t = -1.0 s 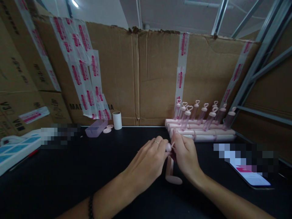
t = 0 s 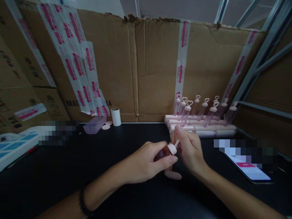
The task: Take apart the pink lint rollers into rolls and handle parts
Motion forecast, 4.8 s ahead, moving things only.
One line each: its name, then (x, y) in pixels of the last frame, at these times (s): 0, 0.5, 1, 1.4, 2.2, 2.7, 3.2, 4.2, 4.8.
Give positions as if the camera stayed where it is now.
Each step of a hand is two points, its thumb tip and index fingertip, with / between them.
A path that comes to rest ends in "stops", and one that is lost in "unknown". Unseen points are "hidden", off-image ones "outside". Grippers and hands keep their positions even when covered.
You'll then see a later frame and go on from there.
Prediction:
clear purple handle tube: (162, 154) hidden hidden hidden (101, 131) stops
pink heart-loop cap: (173, 148) (161, 129) (158, 130) (147, 133) (125, 125) stops
pink roller frame: (171, 173) (171, 173) (171, 173) (171, 173) (171, 173) (155, 154) (112, 133) (113, 128) (106, 133)
left hand: (176, 159)/(171, 163) (117, 125)/(113, 125) (114, 130)/(111, 127) (114, 130)/(111, 127) (143, 136)/(137, 138) (156, 150)/(151, 153) (115, 126)/(110, 131) (108, 131)/(112, 127) (140, 144)/(141, 140)
right hand: (177, 127)/(177, 151) (169, 128)/(167, 137) (161, 135)/(161, 137) (147, 136)/(149, 138) (134, 112)/(136, 114) (176, 118)/(173, 122) (174, 120)/(172, 126) (189, 111)/(189, 111) (179, 125)/(180, 123)

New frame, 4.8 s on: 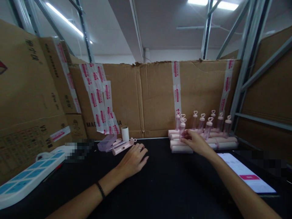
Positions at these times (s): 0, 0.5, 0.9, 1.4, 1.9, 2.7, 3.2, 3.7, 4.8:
clear purple roller cover: (107, 142) (107, 142) (109, 140) (106, 132) (145, 142) (137, 135) (139, 137) stops
white lint roll: (125, 134) (125, 134) (125, 134) (125, 134) (125, 134) (125, 134) (125, 134) (109, 131) (114, 134)
pink lint roller with heart-topped handle: (182, 137) (162, 148) (163, 148) (165, 146) (167, 146) stops
clear purple roller cover: (182, 150) (161, 161) (162, 161) (164, 159) stops
white lint roll: (182, 148) (160, 158) (161, 158) (164, 156) (167, 156) (167, 156) (167, 156) (166, 157) (165, 155)
left hand: (148, 158)/(149, 154) (151, 162)/(150, 151) (115, 138)/(108, 134) (107, 135)/(101, 131) (145, 145)/(143, 141) (147, 140)/(143, 137) (126, 128)/(122, 127) (112, 125)/(109, 124) (127, 129)/(125, 128)
right hand: (181, 139)/(182, 137) (161, 153)/(161, 150) (163, 152)/(162, 150) (165, 152)/(165, 150) (167, 151)/(169, 150) (167, 151)/(168, 150) (167, 151)/(167, 150) (167, 151)/(167, 150) (166, 149)/(167, 147)

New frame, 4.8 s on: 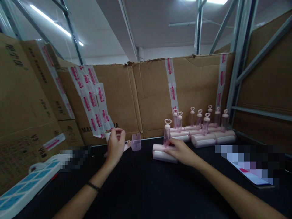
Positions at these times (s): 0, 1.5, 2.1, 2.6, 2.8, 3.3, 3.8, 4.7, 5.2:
pink lint roller with heart-topped handle: (166, 144) (182, 127) (182, 128) (178, 130) (169, 137) (151, 146) (156, 150) (160, 151) (158, 149)
clear purple roller cover: (165, 158) (147, 158) (150, 140) (147, 138) (144, 138) stops
white lint roll: (164, 155) (172, 130) (172, 131) (169, 134) (160, 144) (141, 147) (154, 155) (157, 155) (153, 152)
left hand: (124, 131)/(122, 131) (145, 168)/(144, 166) (148, 144)/(149, 144) (149, 143)/(149, 138) (155, 143)/(154, 139) (147, 146)/(145, 141) (155, 159)/(156, 147) (155, 157)/(156, 148) (153, 155)/(153, 145)
right hand: (165, 149)/(166, 147) (181, 126)/(179, 128) (181, 127)/(178, 129) (177, 129)/(175, 132) (167, 136)/(164, 139) (162, 149)/(159, 152) (162, 157)/(152, 143) (166, 159)/(155, 148) (162, 154)/(153, 144)

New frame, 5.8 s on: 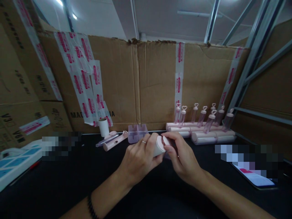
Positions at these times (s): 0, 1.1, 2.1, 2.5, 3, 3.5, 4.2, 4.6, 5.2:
pink lint roller with heart-topped handle: (166, 142) (173, 166) (175, 169) stops
white lint roll: (157, 146) (143, 149) (151, 147) (152, 148) (153, 150) (149, 148) (139, 151) (126, 143) (126, 142)
round pink end plug: (161, 144) hidden hidden (159, 143) (164, 142) (161, 131) (115, 135) stops
left hand: (162, 150)/(158, 137) (150, 136)/(146, 132) (161, 152)/(159, 137) (162, 153)/(162, 138) (162, 154)/(163, 141) (155, 150)/(155, 144) (141, 139)/(143, 141) (116, 133)/(128, 137) (117, 134)/(127, 136)
right hand: (167, 146)/(163, 138) (165, 140)/(162, 146) (164, 149)/(155, 144) (166, 148)/(157, 139) (165, 140)/(162, 139) (154, 131)/(156, 131) (112, 116)/(116, 112) (135, 148)/(137, 149) (128, 155)/(129, 157)

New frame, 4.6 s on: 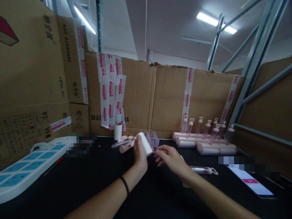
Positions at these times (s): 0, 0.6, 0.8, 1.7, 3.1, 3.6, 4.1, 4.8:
white lint roll: (145, 144) (145, 144) (145, 144) (146, 144) (121, 123) (111, 134) (114, 136) (114, 132)
round pink end plug: hidden hidden hidden (153, 154) (146, 147) hidden hidden hidden
left hand: (139, 135)/(146, 140) (139, 135)/(145, 139) (140, 136)/(145, 139) (142, 135)/(146, 139) (115, 116)/(117, 118) (111, 126)/(110, 125) (114, 128)/(113, 127) (119, 119)/(115, 114)
right hand: (155, 149)/(155, 150) (153, 153)/(151, 156) (153, 154)/(151, 156) (154, 154)/(152, 156) (145, 145)/(146, 144) unknown

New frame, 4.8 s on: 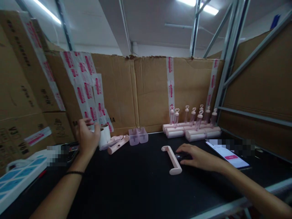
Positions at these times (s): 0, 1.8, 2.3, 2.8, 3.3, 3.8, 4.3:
pink lint roller with heart-topped handle: (173, 159) (150, 142) (148, 142) (149, 145) (154, 152) (154, 154) (155, 155)
clear-handled screwdriver: hidden hidden hidden (179, 116) (185, 138) (181, 137) (178, 136)
left hand: (99, 124)/(94, 119) (149, 147)/(150, 144) (148, 147)/(149, 144) (147, 148)/(150, 145) (155, 156)/(156, 149) (156, 158)/(157, 150) (156, 158)/(156, 151)
right hand: (182, 162)/(177, 155) (203, 126)/(202, 127) unknown

